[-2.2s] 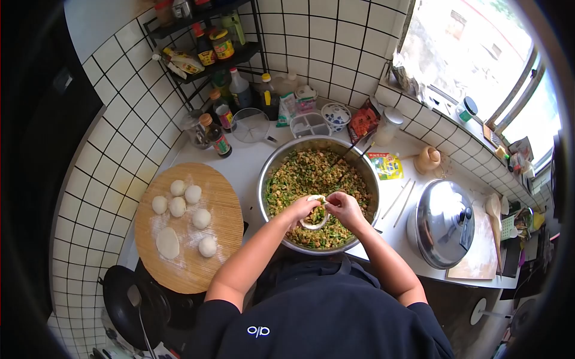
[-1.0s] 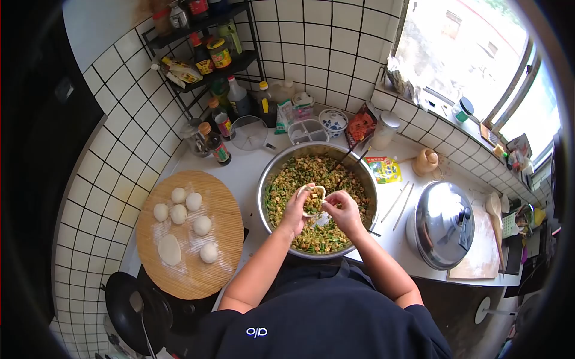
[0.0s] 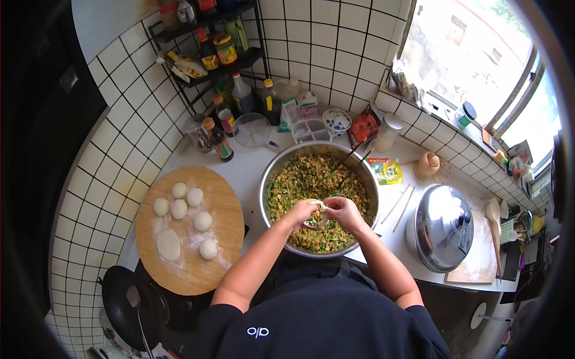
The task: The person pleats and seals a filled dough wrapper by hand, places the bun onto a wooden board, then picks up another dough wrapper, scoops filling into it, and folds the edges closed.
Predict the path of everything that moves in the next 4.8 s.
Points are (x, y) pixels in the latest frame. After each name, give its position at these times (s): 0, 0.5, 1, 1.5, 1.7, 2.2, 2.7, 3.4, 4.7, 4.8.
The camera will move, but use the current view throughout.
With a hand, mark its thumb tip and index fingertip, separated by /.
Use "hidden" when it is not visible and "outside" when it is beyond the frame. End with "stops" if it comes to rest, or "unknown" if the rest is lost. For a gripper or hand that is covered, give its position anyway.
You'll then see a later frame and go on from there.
left hand: (320, 207)/(326, 206) (307, 187)/(319, 193) (309, 194)/(317, 195) (315, 205)/(321, 202) (315, 208)/(322, 208) (319, 196)/(327, 193) (322, 210)/(327, 212) (321, 201)/(326, 203) (314, 185)/(327, 199) (306, 181)/(325, 193)

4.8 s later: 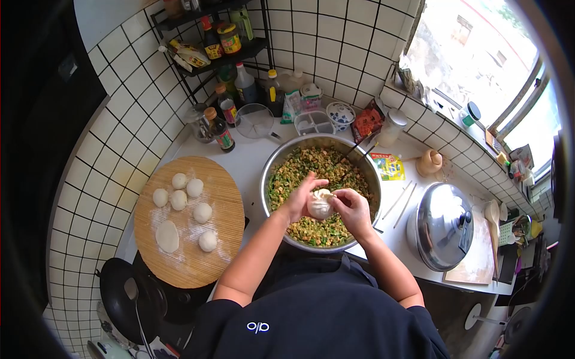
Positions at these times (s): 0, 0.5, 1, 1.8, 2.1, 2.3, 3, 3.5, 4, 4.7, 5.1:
filled pleated dough bun: (321, 204) (318, 205) (314, 210) (285, 220) (276, 222) (271, 224) (219, 221) (151, 214) stops
left hand: (310, 174)/(328, 187) (310, 181)/(330, 196) (310, 185)/(325, 202) (280, 206)/(300, 209) (278, 211)/(297, 210) (258, 210)/(276, 209) (204, 210)/(222, 209) (156, 211)/(145, 207) (177, 171)/(176, 170) (173, 156)/(178, 159) (274, 166)/(289, 168)
right hand: (332, 200)/(333, 197) (328, 204)/(329, 201) (324, 217)/(323, 205) (270, 223)/(268, 191) (267, 233)/(264, 205) (315, 191)/(302, 180) (324, 212)/(320, 209) (329, 214)/(327, 212) (334, 216)/(333, 215) (336, 219)/(335, 217) (316, 199)/(312, 195)

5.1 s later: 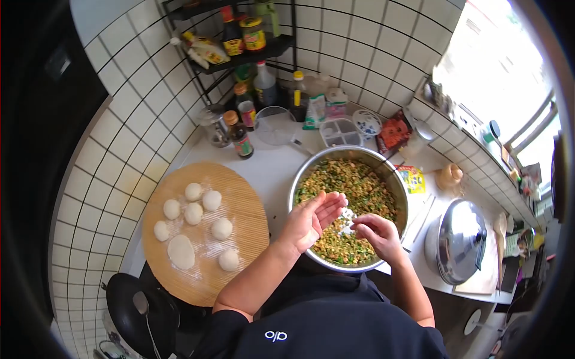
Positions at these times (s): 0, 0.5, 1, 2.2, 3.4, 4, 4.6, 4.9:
round dough wrapper: (181, 251) (181, 251) (181, 251) (185, 253) (280, 254) (291, 245) (294, 229) (312, 219)
round dough wrapper: hidden hidden hidden hidden (276, 258) (285, 245) (257, 249) (205, 258)
left hand: (320, 193)/(335, 195) (339, 206)/(357, 208) (314, 249)/(331, 270) (181, 252)/(175, 261) (261, 250)/(273, 244) (289, 244)/(292, 251) (231, 253)/(244, 239) (186, 259)/(195, 250)
right hand: (360, 227)/(355, 222) (381, 232)/(373, 226) (378, 230)/(372, 224) (375, 238)/(371, 233) (282, 275)/(268, 243) (299, 249)/(288, 233) (312, 220)/(295, 221) (327, 210)/(312, 208)

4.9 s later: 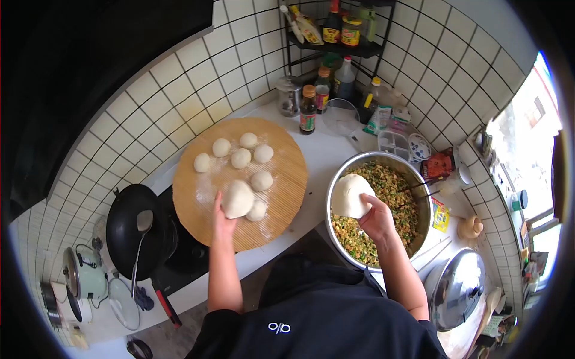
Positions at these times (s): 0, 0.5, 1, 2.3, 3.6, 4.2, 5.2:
round dough wrapper: (351, 197) (379, 218) (366, 218) (340, 220) (359, 212) (391, 211) (380, 211)
round dough wrapper: (236, 198) (226, 208) stops
metal spoon: hidden hidden (408, 248) (370, 233) (377, 226) (384, 213) (379, 210)
left hand: (219, 191)/(230, 188) (343, 196)/(365, 201) (339, 201)/(354, 202) (314, 202)/(332, 204) (333, 193)/(349, 196) (365, 189)/(381, 196) (355, 186)/(372, 193)
right hand: (369, 192)/(356, 187) (378, 213)/(370, 204) (405, 255)/(404, 256) (369, 236)/(366, 235) (386, 235)/(383, 231) (397, 238)/(396, 224) (398, 232)/(396, 220)

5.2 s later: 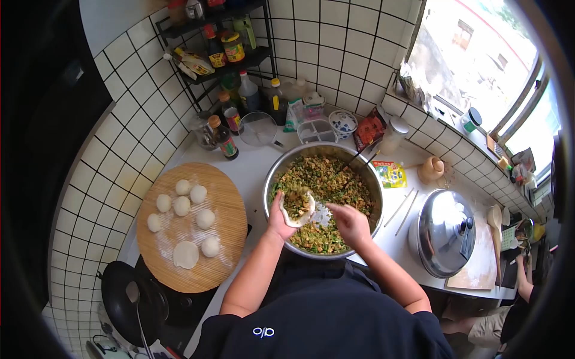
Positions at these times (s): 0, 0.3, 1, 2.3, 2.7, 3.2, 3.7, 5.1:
round dough wrapper: (297, 206) (294, 207) (289, 212) (313, 208) (313, 211) (314, 211) (314, 214) (312, 221)
metal spoon: (310, 203) (326, 202) (335, 209) (341, 233) stops
left hand: (280, 191)/(300, 189) (279, 190)/(298, 190) (273, 196)/(291, 195) (299, 187)/(324, 193) (311, 195)/(322, 198) (316, 199)/(310, 193) (314, 195)/(321, 200) (320, 209)/(321, 215)
right hand: (337, 215)/(329, 205) (342, 210)/(338, 202) (344, 213)/(338, 210) (330, 215)/(325, 195) (329, 211)/(327, 201) (331, 205)/(328, 202) (327, 205)/(325, 202) (322, 210)/(323, 209)

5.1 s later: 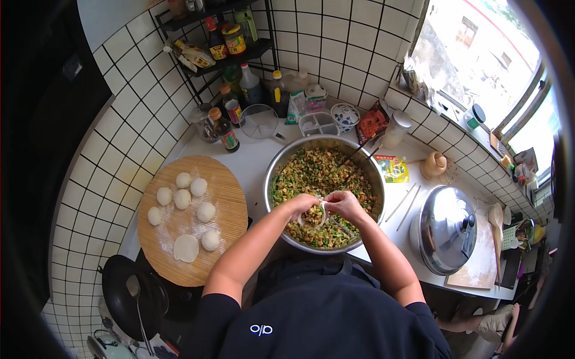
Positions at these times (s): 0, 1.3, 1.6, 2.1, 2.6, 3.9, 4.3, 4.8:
round dough wrapper: (313, 215) (317, 203) (316, 202) (313, 210) (316, 195) (315, 205) (318, 190) (318, 196)
left hand: (321, 203)/(322, 209) (321, 189)/(326, 192) (321, 189)/(325, 191) (320, 194)/(323, 201) (323, 186)/(322, 182) (319, 191)/(323, 200) (306, 172)/(320, 180) (319, 188)/(323, 185)
right hand: (323, 204)/(324, 202) (329, 198)/(328, 198) (328, 196)/(328, 193) (324, 204)/(326, 202) (328, 199)/(326, 194) (325, 202)/(327, 199) (331, 192)/(331, 189) (328, 196)/(330, 193)

